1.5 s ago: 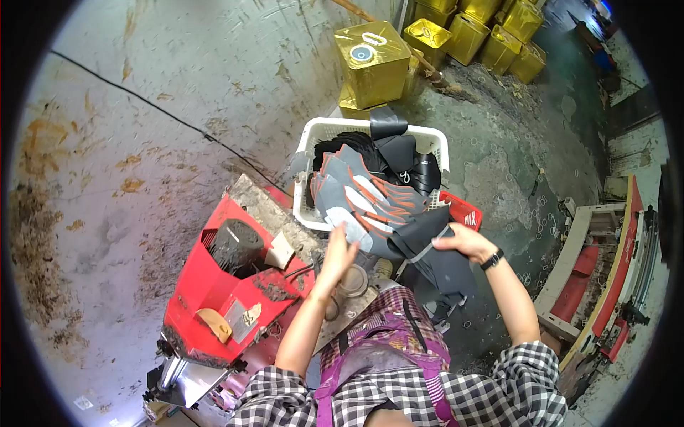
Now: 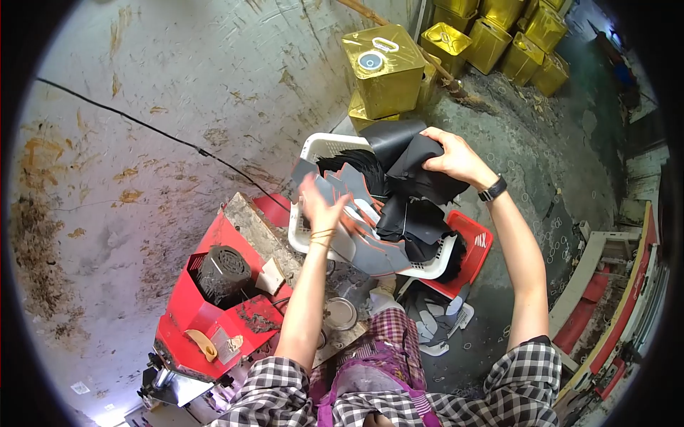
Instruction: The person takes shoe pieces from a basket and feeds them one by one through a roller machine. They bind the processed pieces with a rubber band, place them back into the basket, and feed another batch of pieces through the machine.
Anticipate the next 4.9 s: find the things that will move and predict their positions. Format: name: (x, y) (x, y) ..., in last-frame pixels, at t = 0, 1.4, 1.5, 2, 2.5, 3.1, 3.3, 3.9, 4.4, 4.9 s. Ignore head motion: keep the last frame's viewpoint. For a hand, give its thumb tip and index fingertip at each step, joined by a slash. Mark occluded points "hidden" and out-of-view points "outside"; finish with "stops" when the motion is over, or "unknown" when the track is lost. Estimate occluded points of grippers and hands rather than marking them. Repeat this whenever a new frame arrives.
stack of black shoe pieces: (415, 162) outside outside outside (255, 386) (220, 405) stops
stack of grey and orange shoe pieces: (355, 219) (255, 378) (255, 378) hidden hidden hidden hidden hidden hidden hidden
rubber band: hidden (277, 395) (268, 390) (225, 418) hidden hidden hidden hidden hidden hidden
bunch of black shoe pieces: hidden hidden hidden hidden hidden hidden hidden (188, 386) (180, 357) (161, 346)
left hand: (345, 198)/(310, 172) (264, 383)/(271, 384) (263, 379)/(265, 378) outside/(262, 422) (238, 386)/(231, 379) (268, 376)/(261, 373) (252, 388)/(246, 386) (182, 387)/(179, 384) (263, 380)/(259, 376) (192, 391)/(187, 385)
right hand: (428, 166)/(420, 140) outside/(305, 425) outside outside (287, 388)/(293, 384) (157, 367)/(174, 355) (153, 373)/(169, 358) (168, 349)/(171, 346) (130, 321)/(127, 312) (156, 341)/(159, 340)

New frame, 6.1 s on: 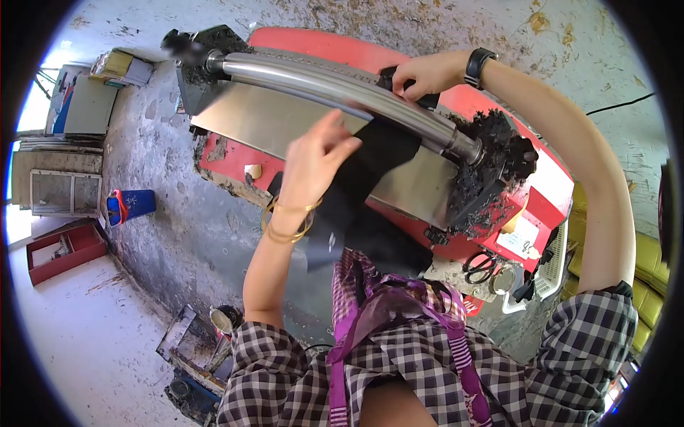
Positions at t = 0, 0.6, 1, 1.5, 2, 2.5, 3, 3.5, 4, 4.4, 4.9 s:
bunch of black shoe pieces: (404, 88) (415, 46) (407, 83) (419, 45) (407, 81) (421, 46) (407, 79) (416, 59) (411, 60) (413, 81) (426, 34)
black shoe piece: (358, 181) (373, 94) hidden hidden hidden hidden hidden hidden hidden hidden hidden
black shoe piece: hidden (395, 256) (366, 173) (367, 108) hidden hidden hidden hidden hidden hidden hidden
black shoe piece: hidden hidden hidden hidden (364, 180) (368, 118) hidden hidden hidden hidden hidden
black shoe piece: hidden hidden hidden hidden hidden hidden (361, 193) (354, 145) hidden hidden hidden
black shoe piece: hidden hidden hidden hidden hidden hidden hidden hidden (366, 201) (361, 150) (384, 88)
left hand: (354, 146)/(343, 129) (383, 244)/(379, 234) (365, 160)/(356, 145) (400, 241)/(405, 232) (362, 153)/(352, 134) (404, 248)/(411, 236) (358, 169)/(351, 149) (415, 243)/(417, 232) (353, 186)/(351, 182) (393, 245)/(393, 237) (391, 247)/(403, 235)
right hand: (409, 102)/(407, 99) (447, 6)/outside (410, 100)/(411, 96) (445, 15)/(450, 9) (412, 98)/(412, 96) (443, 15)/(445, 9) (417, 73)/(413, 75) (432, 33)/(439, 26) (431, 35)/(423, 36) (421, 78)/(418, 64) outside

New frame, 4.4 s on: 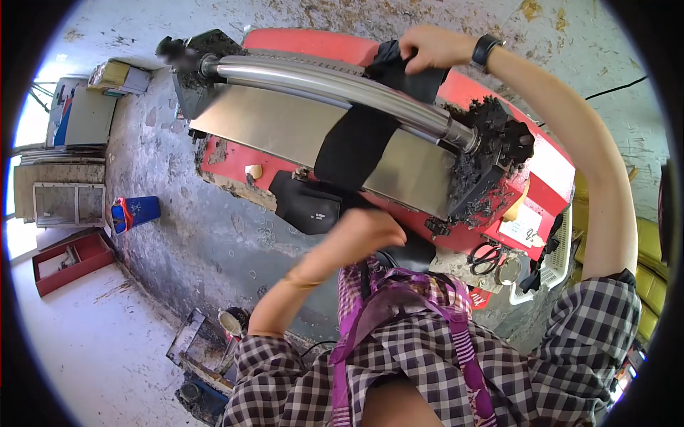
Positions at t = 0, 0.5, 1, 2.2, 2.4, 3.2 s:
bunch of black shoe pieces: (406, 73) (416, 26) (398, 72) (409, 64) (413, 42) (423, 36)
black shoe piece: (358, 144) (378, 82) hidden hidden hidden hidden
black shoe piece: hidden hidden hidden (361, 155) (373, 125) hidden
left hand: (393, 237)/(393, 230) (392, 239)/(404, 227) (370, 187)/(368, 178) (411, 240)/(413, 233) (412, 239)/(417, 229) (335, 174)/(335, 169)
right hand: (413, 69)/(410, 56) outside (412, 86)/(409, 74) (416, 52)/(422, 39) (436, 9)/(449, 3) outside

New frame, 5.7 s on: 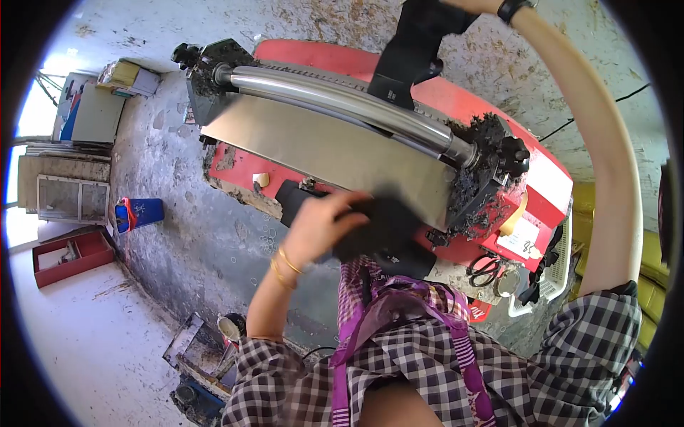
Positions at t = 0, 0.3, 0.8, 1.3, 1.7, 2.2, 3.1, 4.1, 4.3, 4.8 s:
bunch of black shoe pieces: hidden (397, 75) (422, 43) (505, 120) (552, 190) (535, 210) stops
bunch of black shoe pieces: hidden hidden hidden hidden hidden hidden hidden hidden (374, 266) (359, 193)
black shoe piece: hidden (364, 179) (380, 126) hidden hidden hidden hidden hidden hidden hidden

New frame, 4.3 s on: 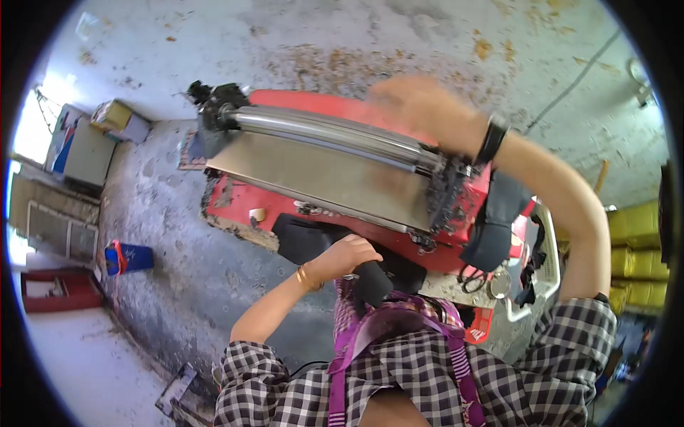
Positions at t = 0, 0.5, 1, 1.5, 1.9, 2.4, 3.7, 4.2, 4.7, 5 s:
bunch of black shoe pieces: (369, 278) (348, 208) (354, 160) (383, 81) (381, 122) (390, 67) (386, 126) (389, 90) (380, 122) (380, 123)
black shoe piece: hidden hidden hidden (369, 232) (347, 183) (362, 129) hidden hidden hidden hidden
black shoe piece: hidden hidden hidden hidden hidden hidden (352, 198) (350, 168) hidden hidden
left hand: (361, 264)/(377, 256) (344, 195)/(342, 195) (395, 268)/(394, 259) (357, 237)/(359, 221) (359, 219)/(357, 212) (387, 262)/(392, 253) (349, 168)/(342, 159) (400, 260)/(404, 249) (349, 186)/(342, 174) (338, 195)/(331, 185)
right hand: (411, 128)/(381, 119) (391, 126)/(383, 126) (392, 88)/(399, 84) (414, 38)/(398, 25) (379, 126)/(381, 118) (407, 33)/(414, 26) (389, 124)/(382, 124) (401, 65)/(400, 51) (382, 119)/(381, 119) (379, 132)/(382, 127)

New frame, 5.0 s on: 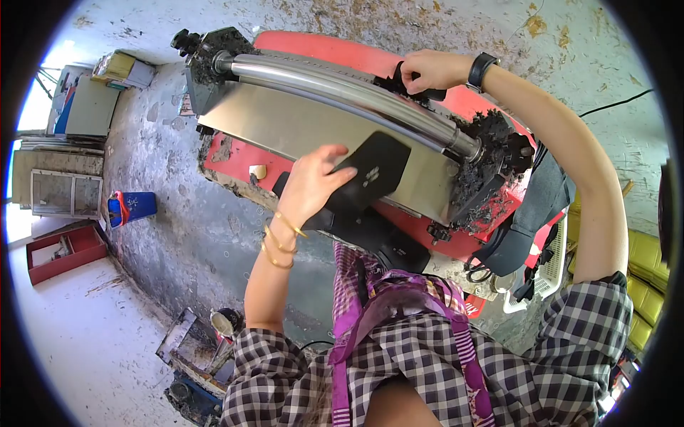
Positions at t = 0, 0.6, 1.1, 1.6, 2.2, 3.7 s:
bunch of black shoe pieces: (411, 85) (425, 55) (410, 59) (419, 75) (425, 52) (416, 55)
black shoe piece: (363, 181) (356, 141) hidden hidden hidden hidden
black shoe piece: hidden hidden (359, 195) (365, 181) (368, 144) hidden
left hand: (350, 171)/(343, 155) (407, 238)/(408, 229) (354, 177)/(354, 159) (354, 163)/(361, 153) (408, 240)/(411, 231) (351, 194)/(355, 175)
right hand: (409, 97)/(413, 90) (438, 25)/(435, 12) (424, 35)/(418, 35) (428, 70)/(424, 72) (440, 25)/(449, 12) (424, 22)/(423, 21)

